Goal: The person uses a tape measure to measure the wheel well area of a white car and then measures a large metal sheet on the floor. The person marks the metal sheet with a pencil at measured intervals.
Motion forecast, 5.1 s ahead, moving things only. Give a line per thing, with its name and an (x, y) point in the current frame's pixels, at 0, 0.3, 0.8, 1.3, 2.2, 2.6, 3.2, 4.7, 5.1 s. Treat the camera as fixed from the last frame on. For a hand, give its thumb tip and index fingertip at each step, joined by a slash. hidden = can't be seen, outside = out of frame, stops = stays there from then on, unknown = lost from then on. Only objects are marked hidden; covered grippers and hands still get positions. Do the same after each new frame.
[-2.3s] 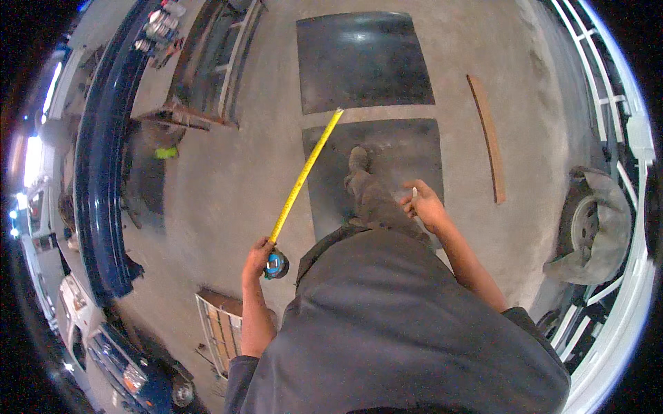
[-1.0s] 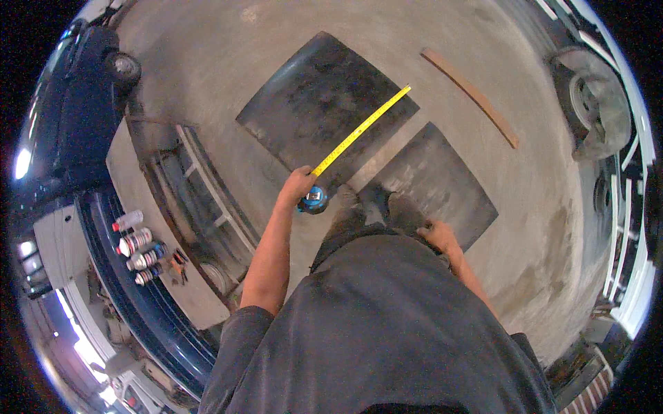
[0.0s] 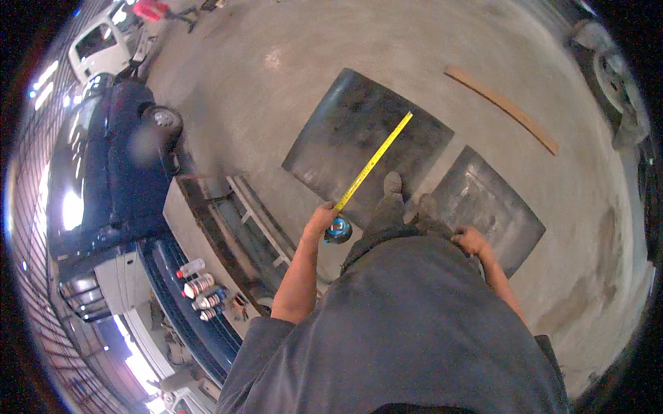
blue tape measure with yellow blade: (338, 230) (339, 199) (343, 178) (358, 182) (361, 238) (342, 272) (348, 276) (323, 228) (341, 241)
left hand: (335, 210)/(336, 208) (343, 180)/(342, 180) (345, 167)/(344, 166) (350, 176)/(349, 171) (363, 227)/(361, 223) (345, 259)/(344, 257) (347, 264)/(346, 262) (333, 219)/(332, 218) (351, 232)/(351, 231)
right hand: (452, 238)/(456, 236) (449, 229)/(453, 230) (433, 227)/(436, 229) (453, 219)/(454, 216) (462, 257)/(465, 253) (446, 284)/(450, 278) (450, 279)/(453, 274) (437, 303)/(434, 299) (452, 318)/(450, 315)

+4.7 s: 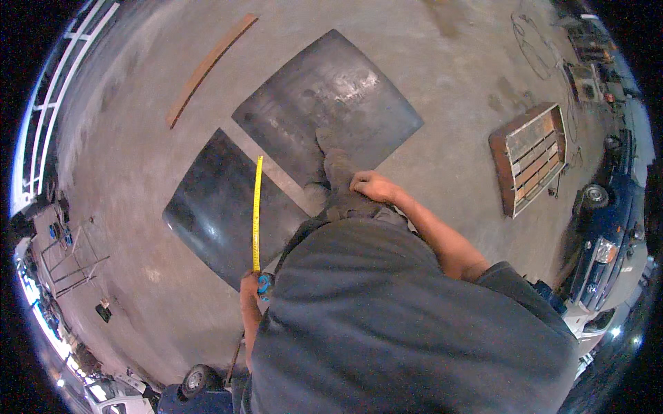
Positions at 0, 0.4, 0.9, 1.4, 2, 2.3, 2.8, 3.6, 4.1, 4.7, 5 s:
blue tape measure with yellow blade: (265, 285) (279, 271) (308, 225) (297, 128) (300, 83) (315, 97) (312, 116) (257, 191) (272, 112) (279, 84) (281, 87)
left hand: (257, 273)/(259, 272) (272, 260)/(273, 258) (308, 216)/(304, 213) (295, 119)/(292, 119) (304, 69)/(299, 73) (314, 81)/(312, 87) (305, 99)/(303, 105) (249, 172)/(250, 173) (269, 97)/(267, 96) (278, 73)/(277, 72) (277, 76)/(278, 75)
right hand: (354, 186)/(352, 188) (389, 165)/(387, 165) (436, 122)/(432, 126) (451, 100)/(446, 103) (454, 78)/(450, 83) (453, 78)/(452, 84) (442, 87)/(440, 88) (402, 139)/(397, 139) (347, 97)/(343, 96) (340, 78)/(338, 76) (336, 78)/(334, 75)

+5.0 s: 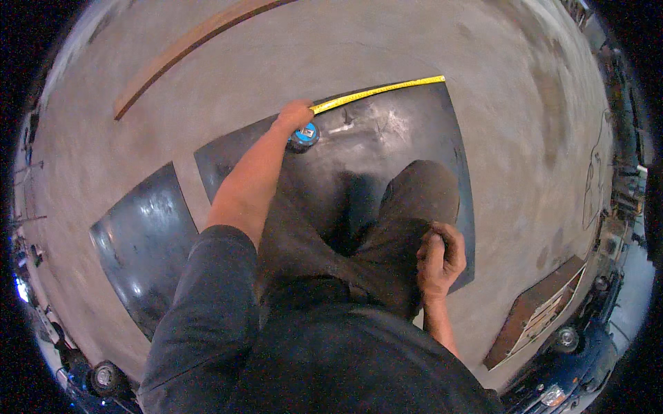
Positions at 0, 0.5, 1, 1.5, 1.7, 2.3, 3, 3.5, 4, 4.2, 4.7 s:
small white chalk marker: hidden (442, 218) (441, 204) (441, 201) (442, 203) (442, 208) (434, 172) (331, 109) (325, 107) (327, 106) (327, 101)
left hand: (307, 112)/(309, 107) (306, 107)/(305, 106) (304, 110)/(300, 109) (299, 109)/(295, 109) (299, 108)/(295, 110) (299, 110)/(296, 110) (297, 110)/(294, 110) (301, 110)/(298, 111) stops
right hand: (436, 235)/(436, 225) (435, 220)/(436, 206) (436, 205)/(438, 191) (437, 204)/(439, 191) (437, 206)/(438, 192) (438, 212)/(439, 196) (432, 176)/(430, 164) (332, 109)/(337, 108) stops

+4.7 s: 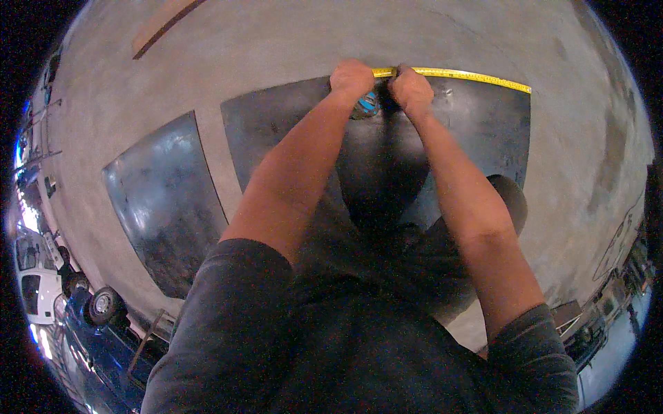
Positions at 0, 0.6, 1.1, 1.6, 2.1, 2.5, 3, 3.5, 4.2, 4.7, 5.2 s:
blue tape measure with yellow blade: (366, 103) (363, 104) (365, 103) (367, 104) (349, 89) (210, 142) (188, 162) (189, 149) (200, 145) (220, 143) (213, 154)
small white chalk marker: (395, 71) (397, 81) (393, 72) (428, 78) (478, 93) (468, 83) (418, 69) (415, 74) (421, 76) stops
left hand: (364, 76)/(359, 75) (361, 77)/(359, 77) (364, 78)/(360, 77) (369, 75)/(364, 73) (364, 67)/(362, 59) (222, 110)/(221, 103) (196, 134)/(194, 136) (200, 122)/(204, 115) (205, 116)/(207, 110) (214, 118)/(215, 114) (211, 125)/(213, 120)
right hand: (395, 82)/(399, 82) (398, 82)/(404, 78) (396, 79)/(398, 69) (422, 126)/(422, 119) (478, 90)/(474, 80) (470, 81)/(472, 68) (418, 71)/(415, 63) (417, 78)/(412, 71) (415, 75)/(414, 70) (420, 77)/(420, 76) (420, 75)/(419, 71)

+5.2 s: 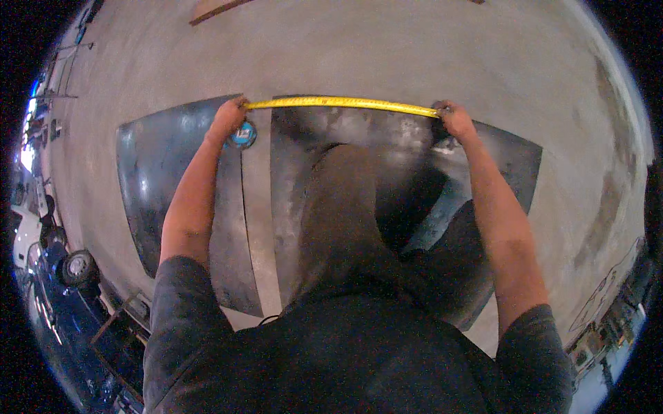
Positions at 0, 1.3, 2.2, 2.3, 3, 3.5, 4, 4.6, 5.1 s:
blue tape measure with yellow blade: (242, 134) (360, 93) (391, 109) (390, 110) (387, 110) (384, 111) stops
small white chalk marker: (440, 111) hidden hidden hidden hidden hidden hidden (528, 143) (494, 129)
left hand: (246, 107)/(248, 104) (389, 85)/(389, 78) (398, 86)/(393, 85) (397, 86)/(392, 85) (394, 84)/(386, 79) (392, 83)/(389, 79) (394, 86)/(392, 79) stops
right hand: (440, 109)/(440, 106) (415, 156)/(397, 138) (421, 170)/(408, 153) (422, 170)/(407, 153) (415, 175)/(402, 164) (413, 174)/(400, 163) (421, 167)/(404, 151) (525, 148)/(520, 137) (498, 135)/(489, 126)

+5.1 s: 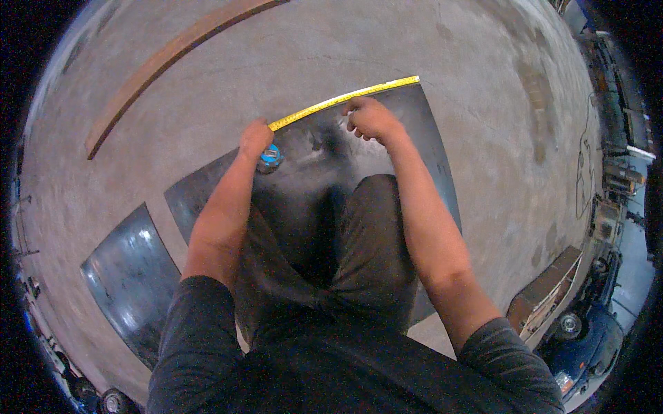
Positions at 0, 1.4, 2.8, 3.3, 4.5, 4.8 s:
small white chalk marker: (348, 115) (347, 113) (318, 106) (297, 131) (295, 125) (310, 121)
right hand: (352, 118)/(345, 115) (349, 118)/(345, 113) (324, 112)/(323, 106) (297, 130)/(307, 124) (296, 123)/(305, 122) (312, 121)/(314, 123)

